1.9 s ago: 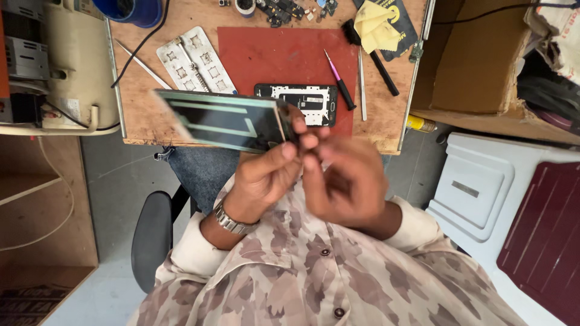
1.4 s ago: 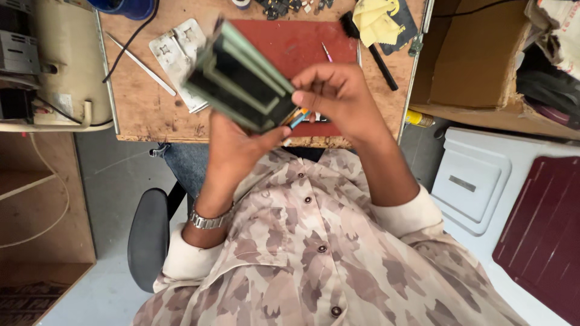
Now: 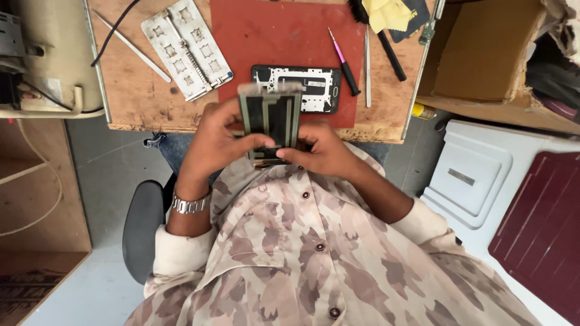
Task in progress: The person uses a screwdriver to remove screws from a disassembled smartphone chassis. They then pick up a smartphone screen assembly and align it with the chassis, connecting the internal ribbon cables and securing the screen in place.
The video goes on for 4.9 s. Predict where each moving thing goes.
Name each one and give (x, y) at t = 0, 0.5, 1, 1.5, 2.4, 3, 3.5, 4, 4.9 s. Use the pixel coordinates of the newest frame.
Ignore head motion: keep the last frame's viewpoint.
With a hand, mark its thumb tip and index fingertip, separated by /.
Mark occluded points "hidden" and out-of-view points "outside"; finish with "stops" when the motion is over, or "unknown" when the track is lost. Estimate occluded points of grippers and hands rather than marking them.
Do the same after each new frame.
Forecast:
gold-framed smartphone screen assembly: (271, 120) (391, 61) (380, 51) (401, 53) (367, 80) (343, 92) (339, 103) (336, 105) (348, 99)
black and silver smartphone chassis: (296, 89) (291, 77) (293, 85) (288, 98) (291, 92) (301, 95) (293, 97) stops
left hand: (269, 133)/(265, 100) (283, 112)/(269, 63) (296, 111)/(274, 65) (284, 125)/(303, 78) (309, 117)/(281, 70) (318, 123)/(303, 92) (317, 124)/(309, 91) (317, 124)/(308, 88) (317, 122)/(313, 84)
right hand: (284, 152)/(279, 135) (362, 95)/(366, 90) (351, 87)/(350, 86) (373, 85)/(375, 79) (344, 93)/(349, 97) (336, 97)/(346, 101) (334, 97)/(343, 108) (333, 98)/(342, 109) (335, 96)/(344, 101)

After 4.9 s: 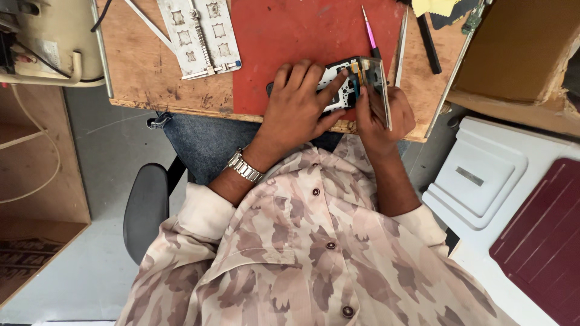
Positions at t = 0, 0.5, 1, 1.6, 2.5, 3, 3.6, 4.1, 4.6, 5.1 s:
gold-framed smartphone screen assembly: (378, 91) (370, 98) (373, 93) (373, 94) (373, 85) (376, 79) (369, 91) (381, 73) (375, 91) (377, 154)
black and silver smartphone chassis: (317, 89) (317, 90) (318, 88) (321, 89) (321, 92) (319, 91) (312, 94) (316, 89) (319, 98) (328, 132)
left hand: (340, 114)/(341, 71) (344, 112)/(342, 70) (347, 112)/(341, 72) (341, 104)/(343, 69) (339, 65)/(335, 56) (338, 55)/(340, 43) (342, 65)/(346, 51) (333, 111)/(322, 71) (332, 107)/(317, 70) (332, 101)/(335, 95)
right hand: (363, 86)/(373, 93) (362, 87)/(371, 100) (364, 85)/(372, 98) (364, 85)/(374, 97) (366, 82)/(377, 92) (365, 84)/(376, 88) (362, 87)/(370, 86) (360, 82)/(369, 77) (358, 80)/(365, 77) (368, 96)/(380, 93)

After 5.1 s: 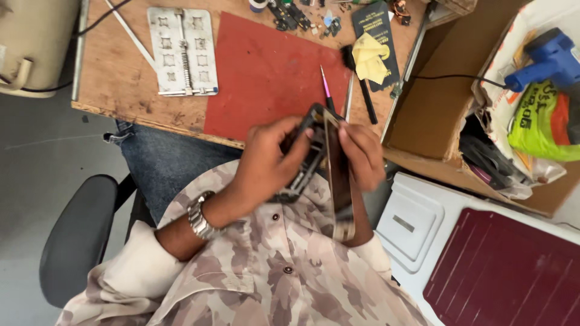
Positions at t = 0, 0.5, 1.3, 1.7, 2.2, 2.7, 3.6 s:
gold-framed smartphone screen assembly: (338, 177) (303, 180) (291, 146) (285, 145) (288, 146) (290, 144) (275, 120)
black and silver smartphone chassis: (300, 156) (299, 163) (282, 136) (281, 140) (284, 141) (287, 141) (272, 121)
left hand: (305, 131)/(307, 128) (286, 129)/(287, 135) (224, 111)/(300, 98) (215, 128)/(297, 95) (222, 126)/(308, 104) (227, 118)/(314, 105) (223, 75)/(288, 74)
right hand: (332, 131)/(341, 129) (333, 153)/(361, 135) (279, 194)/(325, 156) (275, 195)/(318, 159) (276, 195)/(308, 161) (275, 193)/(308, 159) (300, 167)/(307, 136)

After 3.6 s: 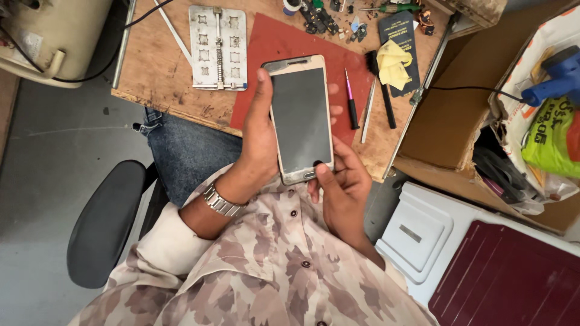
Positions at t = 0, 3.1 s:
gold-framed smartphone screen assembly: (301, 120) (310, 129)
black and silver smartphone chassis: (298, 120) (309, 130)
right hand: (321, 166)/(329, 137) (316, 151)/(312, 144)

